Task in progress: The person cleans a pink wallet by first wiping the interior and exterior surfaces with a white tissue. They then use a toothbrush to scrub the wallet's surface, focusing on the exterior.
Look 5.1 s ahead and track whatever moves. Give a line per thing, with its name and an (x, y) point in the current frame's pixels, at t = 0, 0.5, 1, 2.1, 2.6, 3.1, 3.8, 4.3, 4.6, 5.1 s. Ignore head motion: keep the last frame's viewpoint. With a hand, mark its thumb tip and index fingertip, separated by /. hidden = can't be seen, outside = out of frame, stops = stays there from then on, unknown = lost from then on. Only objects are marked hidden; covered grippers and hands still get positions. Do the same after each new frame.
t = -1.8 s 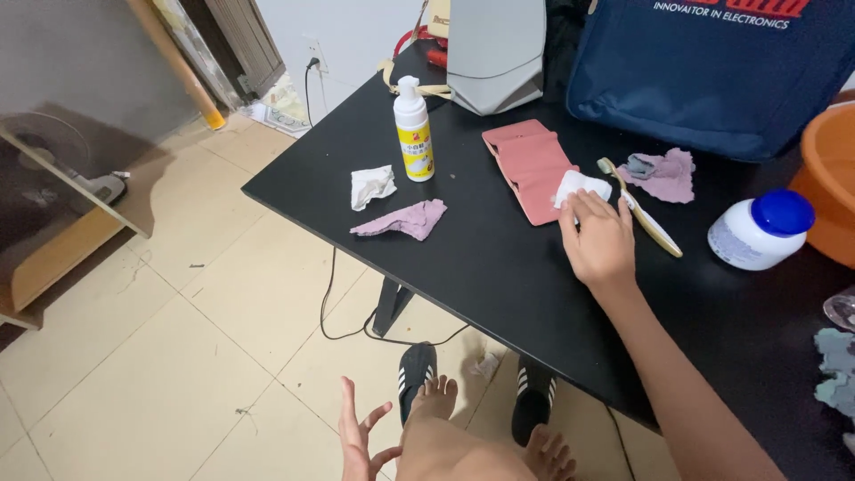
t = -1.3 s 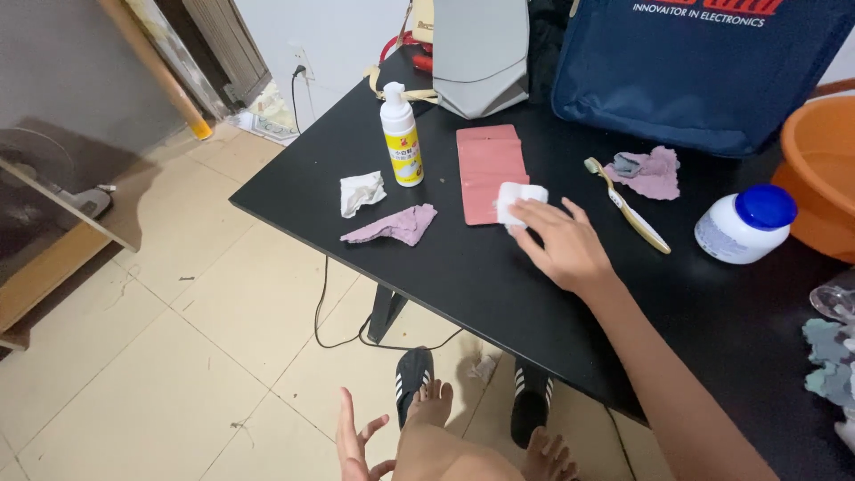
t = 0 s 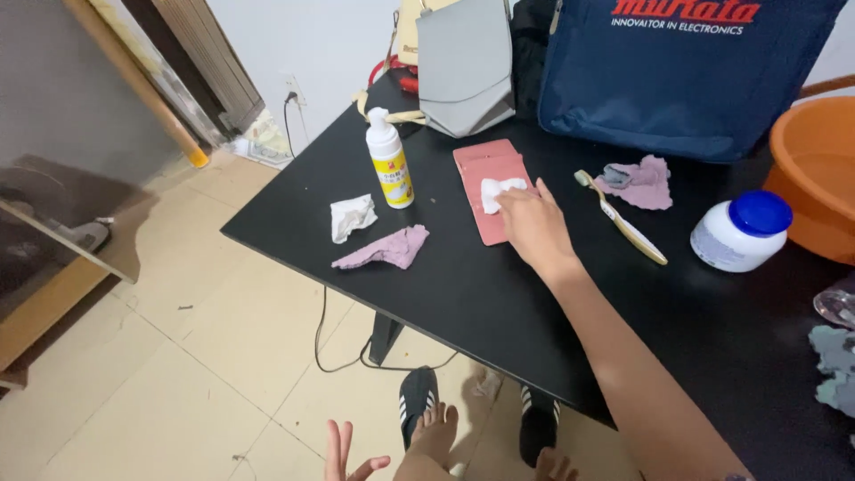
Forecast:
pink wallet: (492, 187) (529, 186) (534, 189) hidden (528, 172) (531, 173) (517, 167) (519, 173) (536, 181) (533, 190)
folded white tissue: (501, 192) (536, 190) (541, 193) hidden (521, 173) (534, 174) (531, 167) (529, 178) (523, 194) (538, 193)
right hand: (509, 206)/(497, 204) (539, 206)/(532, 197) (544, 211)/(537, 200) unknown

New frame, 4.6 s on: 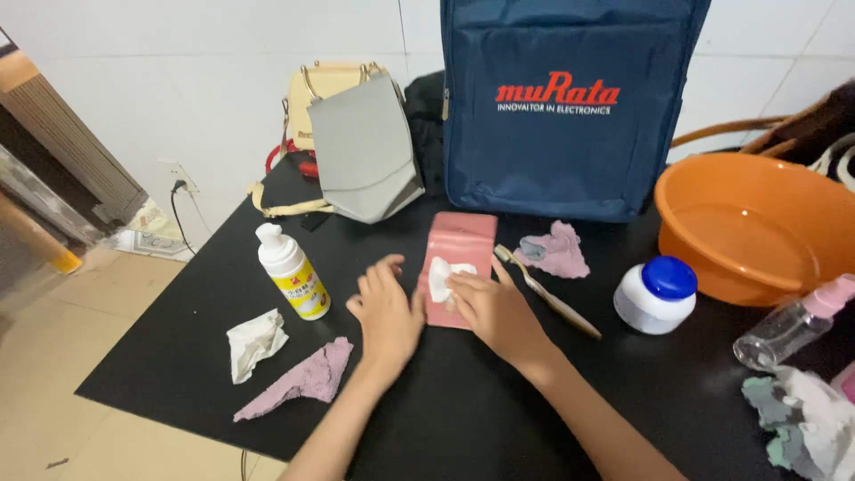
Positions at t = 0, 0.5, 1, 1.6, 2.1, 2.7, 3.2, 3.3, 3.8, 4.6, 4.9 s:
pink wallet: (458, 265) (456, 274) (451, 274) (446, 279) (441, 285) (446, 277) (423, 278) (423, 276) (426, 269) stops
folded white tissue: (448, 279) (463, 277) (459, 279) (457, 282) (474, 266) (534, 225) (463, 253) (464, 253) (460, 281) (471, 249) (473, 262)
left hand: (424, 294)/(403, 268) (411, 280)/(406, 271) (428, 296)/(404, 265) (407, 297)/(399, 265) (398, 292)/(400, 264) (397, 285)/(402, 257) (434, 318)/(435, 300) (431, 315)/(433, 301) (407, 297)/(409, 291) (434, 286)/(430, 275) (435, 288)/(430, 275)
right hand: (456, 300)/(445, 289) (471, 292)/(469, 291) (470, 296)/(466, 288) (465, 299)/(456, 286) (493, 281)/(494, 278) (549, 227)/(539, 232) (461, 269)/(461, 267) (462, 270)/(462, 266) (457, 297)/(463, 301) (466, 265)/(477, 268) (469, 282)/(477, 298)

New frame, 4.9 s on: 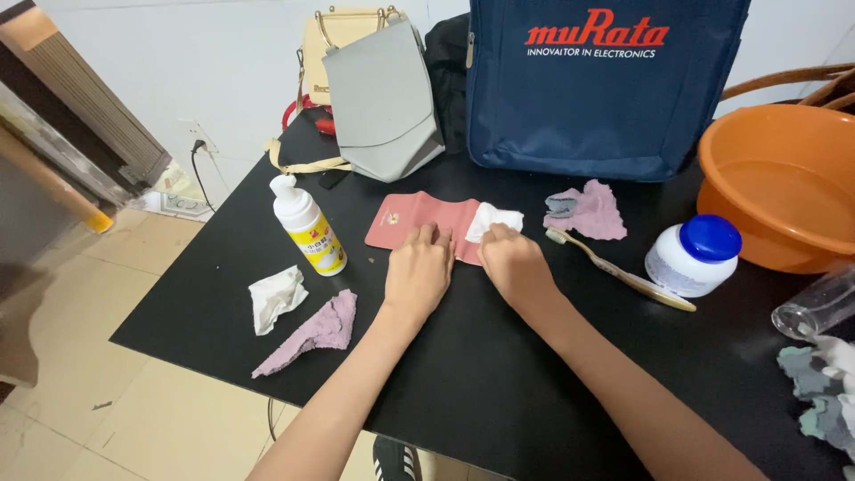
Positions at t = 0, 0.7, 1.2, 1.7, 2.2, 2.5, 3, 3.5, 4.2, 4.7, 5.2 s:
pink wallet: (438, 227) (437, 224) (438, 227) (459, 240) (476, 249) stops
folded white tissue: (493, 220) (478, 215) (500, 207) (527, 235) (534, 269) (533, 267) (544, 277) (541, 239) (555, 285) (557, 255) (557, 261)
left hand: (453, 247)/(448, 234) (453, 246)/(448, 235) (452, 247)/(447, 236) (474, 266)/(468, 251) (484, 277)/(480, 260) stops
right hand: (488, 241)/(496, 258) (470, 238)/(476, 233) (494, 212)/(497, 218) (521, 261)/(527, 263) (521, 296)/(525, 282) (523, 293)/(529, 288) (531, 299)/(536, 308) (533, 261)/(538, 272) (545, 307)/(553, 326) (549, 272)/(559, 293) (545, 280)/(559, 304)

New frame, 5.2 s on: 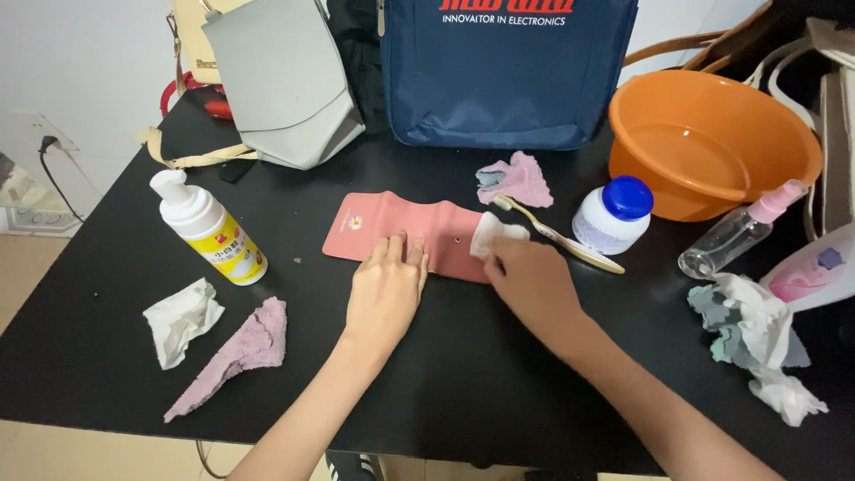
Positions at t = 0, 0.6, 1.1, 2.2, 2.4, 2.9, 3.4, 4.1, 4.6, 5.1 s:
pink wallet: (409, 234) (410, 232) (404, 229) (407, 233) (410, 233) (417, 231) (409, 240) (431, 246) (400, 211) (397, 207)
folded white tissue: (496, 234) (461, 234) (411, 205) (458, 214) (468, 232) (446, 272) (498, 195) (501, 197) (503, 176) (450, 199)
left hand: (425, 257)/(417, 241) (425, 257)/(418, 243) (424, 256)/(415, 245) (424, 258)/(418, 239) (424, 259)/(417, 240) (415, 258)/(420, 242) (380, 244)/(407, 226) (385, 246)/(413, 254) (393, 269)/(418, 231) (410, 260)/(418, 230)
right hand: (486, 254)/(502, 276) (455, 252)/(459, 267) (419, 202)/(424, 212) (461, 235)/(462, 243) (465, 266)/(464, 265) (458, 284)/(462, 289) (516, 187)/(503, 187) (528, 189)/(510, 185) (526, 170)/(514, 168) (450, 210)/(444, 208)

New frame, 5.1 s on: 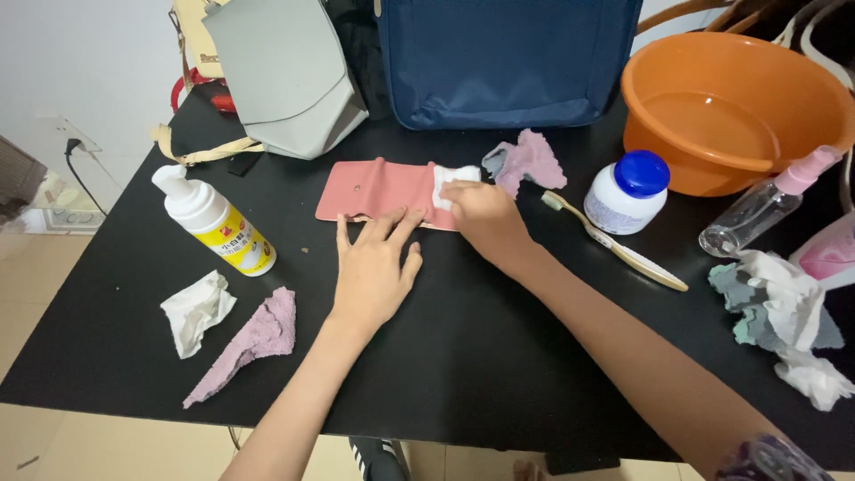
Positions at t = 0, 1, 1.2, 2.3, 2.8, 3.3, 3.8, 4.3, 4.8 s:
folded white tissue: (454, 182) (510, 128) (517, 144) (432, 109) (649, 87) outside (795, 299) stops
crumpled white tissue: (196, 310) (196, 310) (196, 310) (196, 310) (212, 315) (226, 319) (853, 241) (804, 277) (804, 277)
long purple cloth scrap: (254, 341) (254, 341) (254, 341) (430, 153) (611, 150) (816, 259) (841, 347) hidden hidden
purple and grey cloth scrap: (526, 162) (526, 162) (487, 168) (444, 164) (680, 127) outside (847, 314) hidden hidden
left hand: (414, 246)/(422, 214) (410, 244)/(418, 213) (382, 257)/(389, 227) (434, 136)/(433, 124) (314, 270)/(296, 274) (226, 332)/(218, 337) (813, 214)/(800, 232) (568, 231)/(622, 206) (364, 237)/(382, 174)
right hand: (455, 193)/(449, 192) (513, 137)/(519, 142) (498, 166)/(516, 174) (451, 136)/(435, 130) (657, 163)/(657, 97) outside outside/(853, 331) (802, 195)/(771, 160) (428, 241)/(427, 192)

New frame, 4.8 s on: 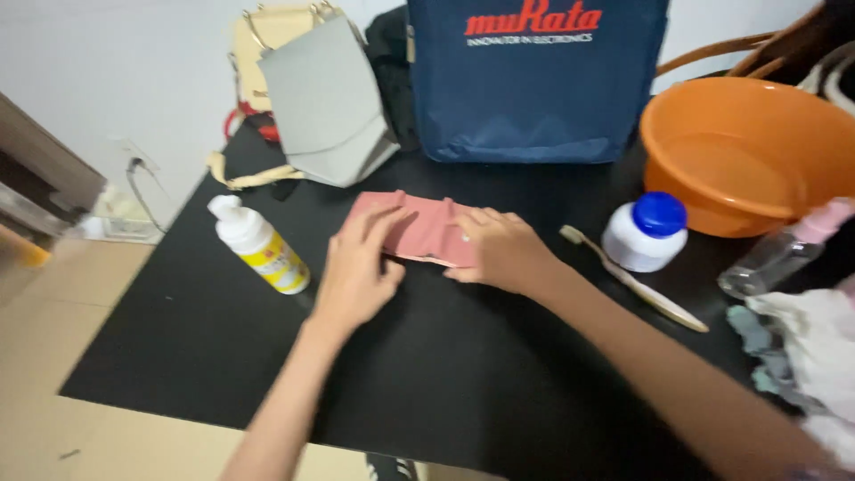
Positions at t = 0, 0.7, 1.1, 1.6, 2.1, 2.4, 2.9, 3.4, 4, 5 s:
pink wallet: (421, 228) (423, 208) (432, 208) (450, 205) (448, 203) stops
blue jar lid: (659, 214) (659, 214) (659, 214) (659, 214) (659, 214) (659, 214) (659, 214) (659, 214) (659, 214) (603, 261)
left hand: (392, 266)/(411, 210) (381, 222)/(371, 192) (388, 205)/(384, 215) (396, 225)/(397, 214) (388, 226)/(393, 211) (383, 229)/(392, 208) (380, 227)/(386, 204) (379, 225)/(384, 204) (388, 227)/(391, 210) (384, 224)/(392, 209)
right hand: (451, 271)/(452, 225) (482, 176)/(483, 177) (500, 194)/(505, 199) (506, 206)/(520, 198) (521, 204)/(537, 181) (525, 204)/(534, 182) (532, 198)/(535, 173) (525, 199)/(525, 188) (532, 187)/(539, 150) (589, 285)/(599, 252)

